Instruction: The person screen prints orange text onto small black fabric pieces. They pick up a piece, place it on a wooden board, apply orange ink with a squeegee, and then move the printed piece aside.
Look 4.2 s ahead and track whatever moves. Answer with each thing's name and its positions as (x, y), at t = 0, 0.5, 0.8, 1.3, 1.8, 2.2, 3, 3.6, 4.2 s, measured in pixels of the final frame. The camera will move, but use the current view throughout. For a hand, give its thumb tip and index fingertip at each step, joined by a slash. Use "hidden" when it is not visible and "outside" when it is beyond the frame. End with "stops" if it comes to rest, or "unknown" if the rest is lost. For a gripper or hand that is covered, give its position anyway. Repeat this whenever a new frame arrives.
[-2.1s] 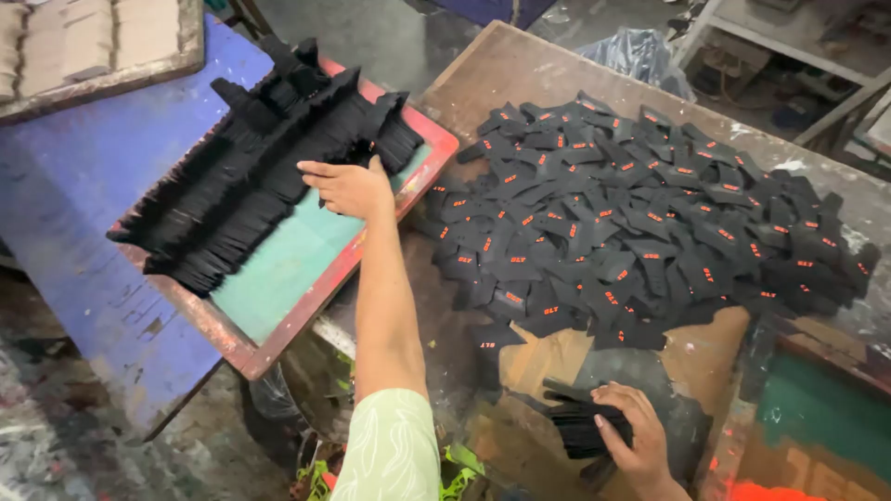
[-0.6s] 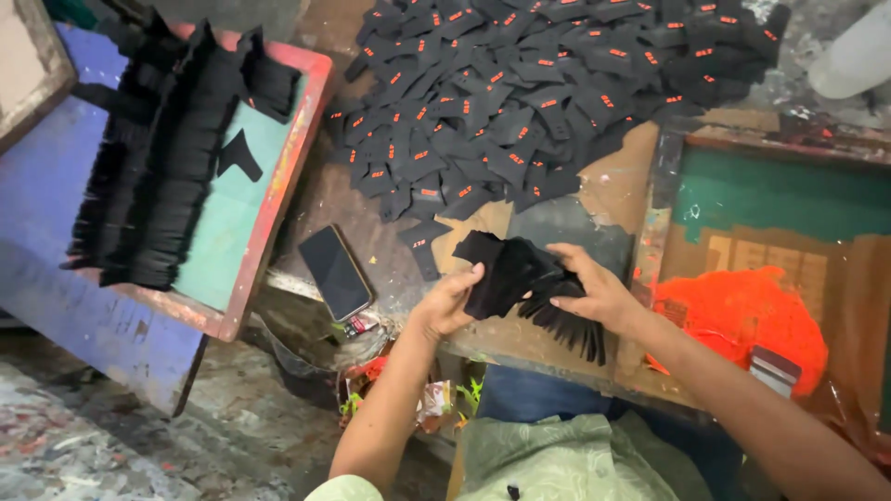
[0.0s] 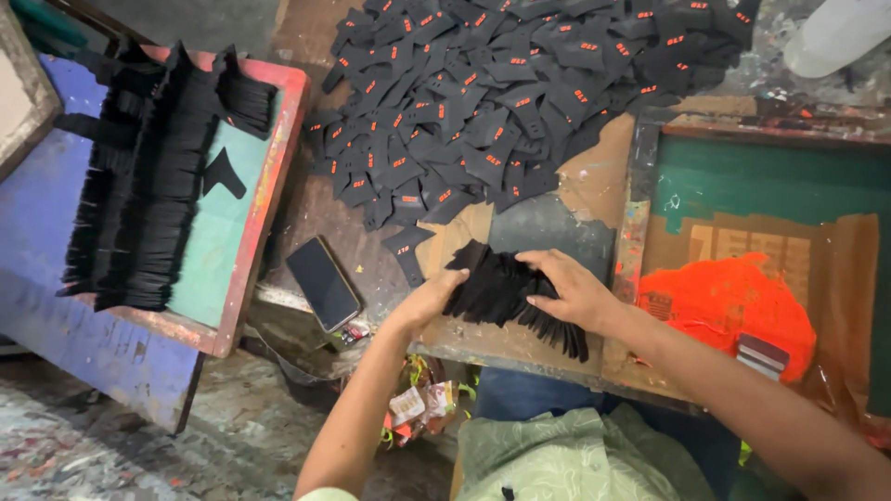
stack of black fabric pieces: (550, 309) (533, 300) (509, 290) (494, 284) (489, 277) (485, 272) (484, 277) (468, 274) (457, 273)
bunch of black fabric pieces: (480, 281) (474, 282) (465, 272) (453, 266) hidden hidden hidden hidden hidden
left hand: (463, 271)/(470, 285) (456, 303)/(442, 254) (486, 308)/(433, 237) (489, 300)/(409, 240) (472, 290)/(378, 255) (485, 291)/(392, 253) (465, 281)/(463, 238) (394, 264)/(375, 259) (535, 290)/(520, 272)
right hand: (531, 301)/(521, 255) (520, 296)/(502, 257) (510, 293)/(492, 252) (500, 286)/(479, 247) (524, 306)/(542, 231) (518, 301)/(526, 237) (518, 296)/(514, 241) (536, 297)/(537, 243) (568, 287)/(582, 243)

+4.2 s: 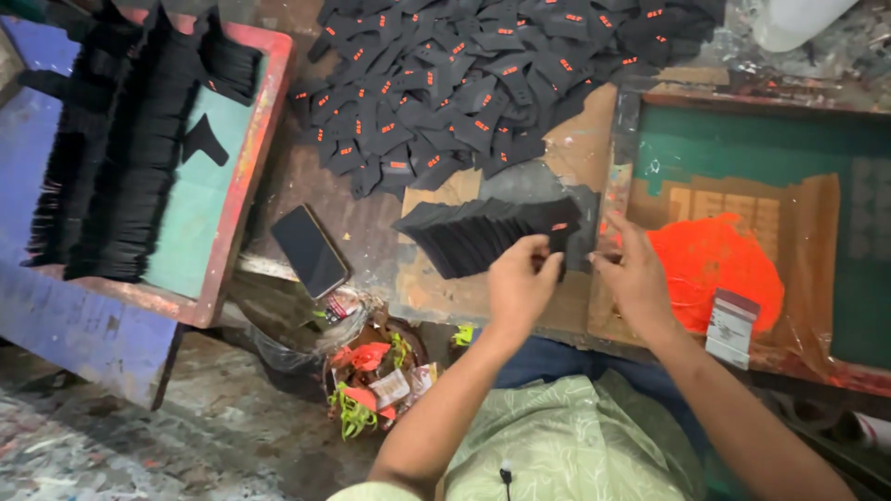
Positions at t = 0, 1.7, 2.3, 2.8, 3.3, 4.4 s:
stack of black fabric pieces: (484, 234) (461, 233) (422, 199) stops
small bunch of black fabric pieces: (228, 61) (228, 61) (228, 61) (274, 46) (373, 97) (600, 381)
left hand: (559, 256)/(543, 238) (445, 248)/(385, 193) (249, 20)/(194, 72) (291, 38)/(244, 74) (376, 112)/(367, 108) (575, 383)/(606, 394)
right hand: (589, 257)/(606, 213) (521, 265)/(520, 201) (555, 277)/(574, 227) unknown

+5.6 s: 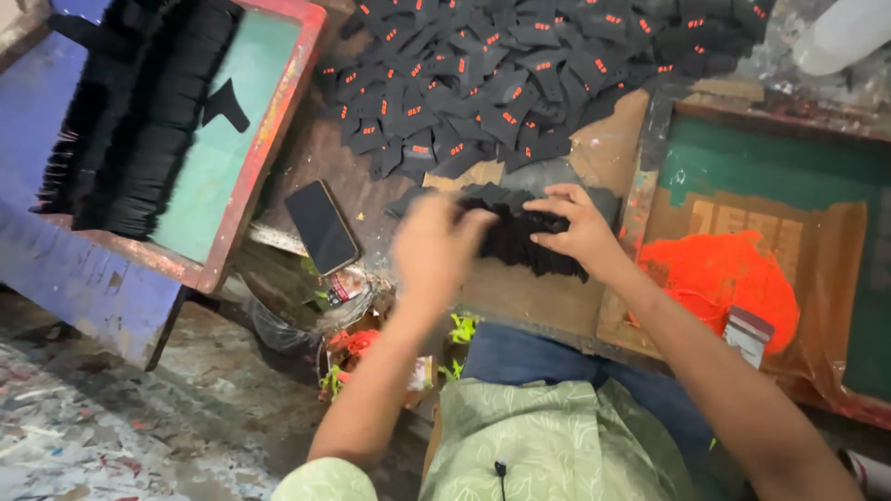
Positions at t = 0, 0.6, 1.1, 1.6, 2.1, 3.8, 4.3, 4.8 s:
stack of black fabric pieces: (501, 230) (485, 221) (476, 215) (484, 219) (521, 189) stops
wooden printing screen with orange ink: (773, 257) (773, 257) (773, 257) (773, 257) (852, 244) hidden hidden outside
small squeegee: (746, 337) (746, 337) (746, 337) (746, 337) (773, 308) hidden hidden hidden
black fabric piece with orange text: hidden hidden hidden hidden (613, 205) (614, 195) (697, 232) (690, 236)
left hand: (490, 218)/(459, 194) (470, 219)/(384, 191) (458, 207)/(373, 181) (580, 230)/(551, 182) (651, 308)/(618, 252) (635, 269)/(613, 216) (705, 327)/(694, 264) (648, 238)/(619, 210)
right hand: (536, 243)/(530, 207) (531, 245)/(528, 204) (518, 218)/(529, 179) (624, 232)/(646, 198) (754, 351)/(756, 318) unknown

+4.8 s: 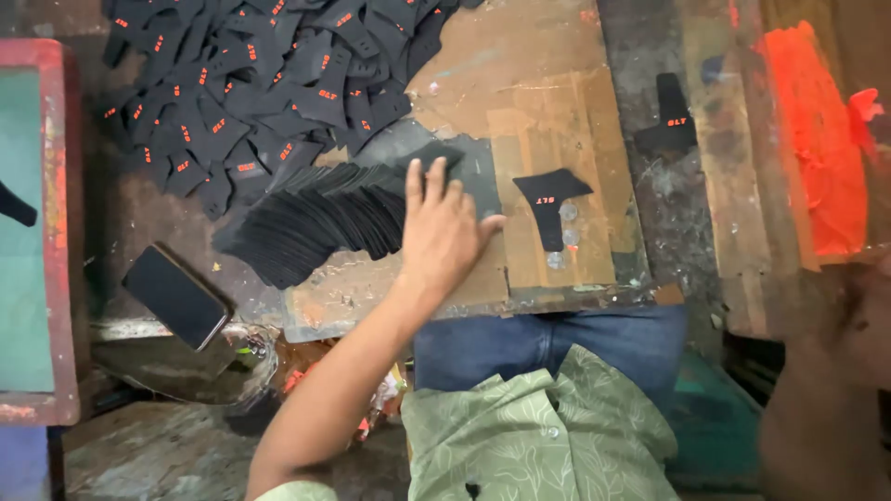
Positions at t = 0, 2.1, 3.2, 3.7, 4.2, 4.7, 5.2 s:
wooden printing screen with orange ink: (807, 153) hidden hidden hidden hidden (751, 125) (629, 125)
small squeegee: hidden hidden hidden hidden hidden (807, 209) (548, 239)
black fabric piece with orange text: (440, 168) (440, 168) (463, 171) (544, 186) (549, 193) (539, 191) hidden
left hand: (503, 218)/(464, 193) (552, 195)/(536, 174) (535, 251)/(481, 194) (579, 306)/(554, 226) (564, 269)/(545, 208) (569, 293)/(549, 216) (508, 244)/(473, 211)

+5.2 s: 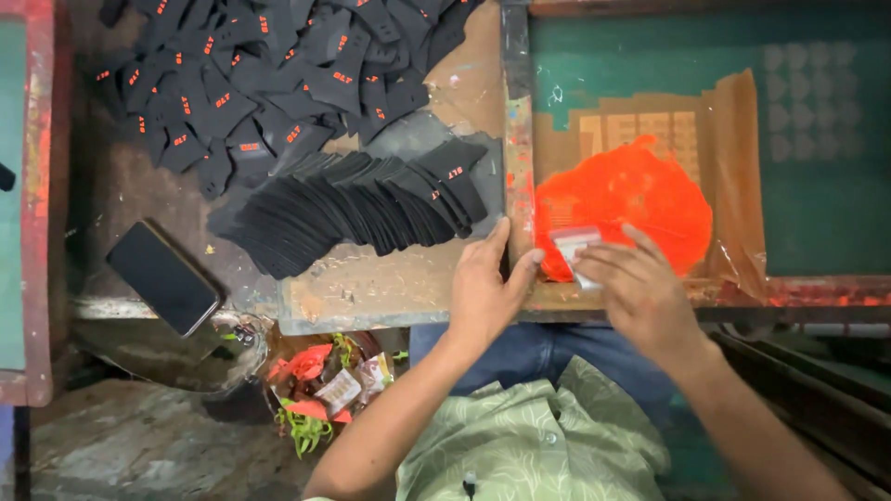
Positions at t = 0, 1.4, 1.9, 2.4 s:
wooden printing screen with orange ink: (703, 153) (812, 163) (807, 161) (818, 174)
black fabric piece with orange text: (454, 171) hidden (516, 160) (579, 203)
left hand: (536, 257)/(501, 220) (517, 130)/(462, 62) (588, 278)/(554, 207) (637, 316)/(594, 244)
right hand: (602, 283)/(579, 258) (790, 276)/(793, 263) (843, 350)/(846, 340) (869, 306)/(866, 293)

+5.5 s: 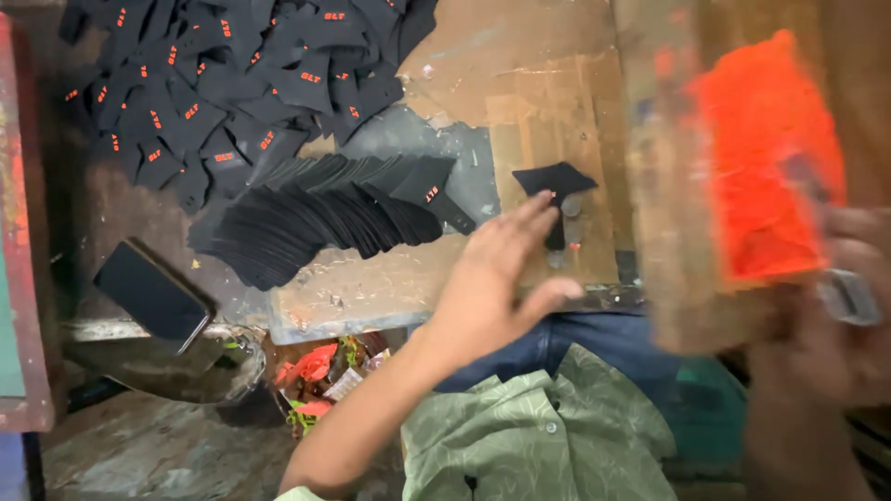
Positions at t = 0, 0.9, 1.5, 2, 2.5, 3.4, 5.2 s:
wooden printing screen with orange ink: hidden (665, 140) (720, 150) (793, 149) (792, 149) (679, 132) hidden
small squeegee: hidden (549, 255) hidden hidden hidden (556, 226) hidden
black fabric piece with orange text: (554, 188) (547, 199) (544, 205) hidden hidden hidden hidden
black fabric piece with orange text: (432, 191) (432, 191) (432, 191) (430, 175) (551, 189) hidden hidden
black fabric piece with orange text: hidden hidden hidden hidden (413, 189) (413, 189) (489, 194)
left hand: (577, 305)/(554, 217) (516, 264)/(481, 222) (521, 183)/(502, 172) (499, 248)/(445, 193) (587, 330)/(562, 244) (520, 259)/(486, 218) (539, 286)/(502, 220)

